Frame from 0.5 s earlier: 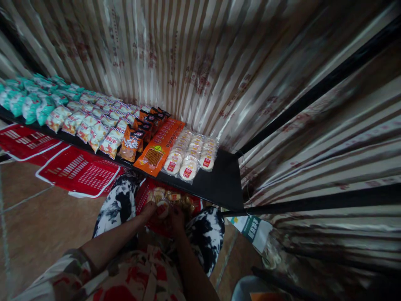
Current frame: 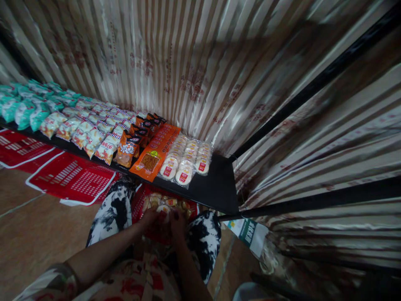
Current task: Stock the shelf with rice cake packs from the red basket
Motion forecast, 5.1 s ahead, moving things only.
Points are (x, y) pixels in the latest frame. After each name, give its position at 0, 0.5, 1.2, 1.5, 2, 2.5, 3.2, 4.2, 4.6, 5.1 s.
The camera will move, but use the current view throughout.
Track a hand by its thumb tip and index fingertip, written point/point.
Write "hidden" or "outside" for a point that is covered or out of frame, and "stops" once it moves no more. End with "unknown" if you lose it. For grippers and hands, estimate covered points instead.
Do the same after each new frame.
round rice cake pack with red label: (164, 211) (171, 209) (185, 205) (191, 203) (200, 197) (205, 189) (205, 180) (203, 173) stops
right hand: (171, 212)/(171, 209) (175, 214)/(177, 209) (191, 210)/(193, 205) (196, 208)/(198, 202) (205, 201)/(207, 196) (209, 193)/(210, 190) (209, 183)/(209, 180) (207, 175)/(207, 172) stops

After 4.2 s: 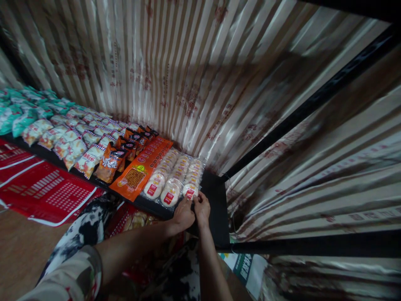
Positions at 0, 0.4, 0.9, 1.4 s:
left hand: (191, 213)/(193, 198) (193, 207)/(193, 199) (193, 208)/(194, 202) (188, 217)/(190, 220)
right hand: (195, 196)/(196, 192) (195, 195)/(196, 192) (195, 196)/(198, 193) (195, 207)/(196, 202)

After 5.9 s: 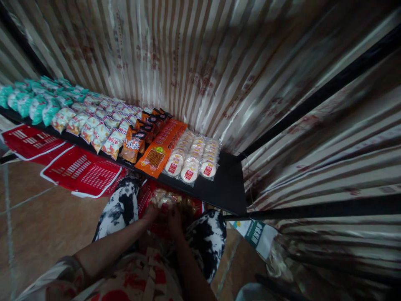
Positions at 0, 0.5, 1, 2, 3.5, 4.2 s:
round rice cake pack with red label: (165, 203) (168, 204) (176, 206) (193, 203) (210, 181) (208, 178)
right hand: (170, 206)/(169, 203) (174, 211)/(173, 206) (181, 211)/(181, 207) (198, 209)/(199, 203) (216, 187)/(215, 184) (214, 183)/(215, 180)

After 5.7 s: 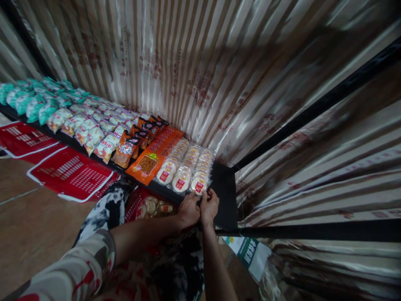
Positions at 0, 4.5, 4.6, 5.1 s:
round rice cake pack with red label: hidden (161, 214) (162, 215) (173, 217)
left hand: (195, 208)/(201, 201) (152, 217)/(153, 217) (153, 217)/(155, 217) (163, 215)/(165, 214)
right hand: (206, 193)/(209, 190) (165, 219)/(166, 216) (167, 220)/(167, 217) (175, 225)/(178, 221)

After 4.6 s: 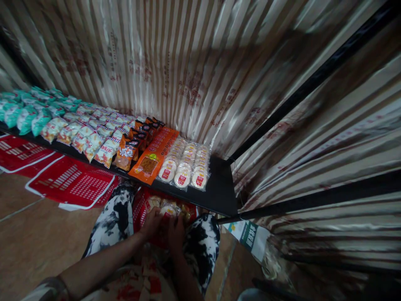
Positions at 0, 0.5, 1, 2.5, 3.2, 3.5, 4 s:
round rice cake pack with red label: (168, 212) (178, 211) (190, 206) (201, 187) (199, 184) stops
left hand: (160, 214)/(161, 214) (169, 211)/(171, 210) (178, 205)/(183, 203) (193, 199)/(196, 189) (193, 201)/(195, 190) (195, 202)/(198, 191) (196, 202)/(199, 192)
right hand: (173, 215)/(173, 213) (182, 218)/(184, 214) (194, 209)/(199, 204) (204, 190)/(208, 188) (203, 187)/(206, 185) stops

